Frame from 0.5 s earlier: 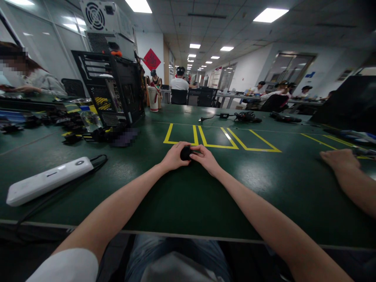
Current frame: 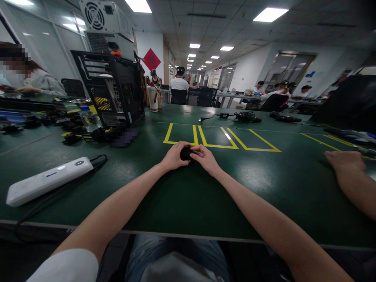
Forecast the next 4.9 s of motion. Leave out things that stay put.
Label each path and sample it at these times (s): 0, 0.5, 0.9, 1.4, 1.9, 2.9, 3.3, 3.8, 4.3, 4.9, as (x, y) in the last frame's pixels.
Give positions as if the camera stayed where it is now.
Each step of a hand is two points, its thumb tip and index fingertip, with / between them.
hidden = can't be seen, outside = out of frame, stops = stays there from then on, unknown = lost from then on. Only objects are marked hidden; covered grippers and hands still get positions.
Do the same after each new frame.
black computer mouse: (186, 154) (186, 154) (186, 154) (186, 154) (186, 153) (190, 149) (192, 156) (176, 178) (177, 175) (182, 204)
black mouse cover: hidden hidden hidden hidden (194, 154) (206, 153) (207, 158) (205, 168) (204, 166) (195, 201)
left hand: (189, 161)/(193, 146) (189, 161)/(192, 145) (189, 161)/(192, 145) (189, 161)/(192, 145) (189, 161)/(192, 145) (196, 156)/(193, 141) (199, 165)/(198, 146) (181, 194)/(185, 162) (178, 189)/(187, 167) (184, 218)/(194, 184)
right hand: (193, 156)/(192, 150) (192, 157)/(192, 149) (192, 158)/(192, 149) (192, 158)/(192, 149) (192, 158)/(192, 149) (204, 157)/(206, 149) (205, 161)/(204, 152) (205, 174)/(201, 164) (204, 171)/(201, 161) (192, 215)/(191, 186)

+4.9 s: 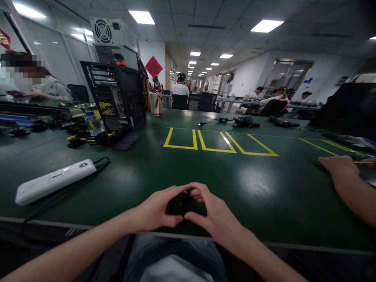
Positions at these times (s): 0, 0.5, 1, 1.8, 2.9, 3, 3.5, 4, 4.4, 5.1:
black computer mouse: (179, 204) (112, 224) (57, 206) (70, 195) (116, 179) (146, 170) (192, 157) (189, 158) stops
left hand: (181, 218)/(191, 186) (117, 236)/(131, 199) (65, 206)/(75, 191) (81, 197)/(83, 182) (122, 183)/(123, 172) (150, 176)/(152, 165) (194, 163)/(197, 148) (193, 168)/(194, 150) stops
right hand: (188, 215)/(188, 187) (113, 233)/(120, 209) (210, 183)/(207, 172) (238, 179)/(236, 175) (226, 183)/(221, 177) (214, 179)/(209, 174) (194, 153)/(194, 152) (194, 158)/(193, 153) stops

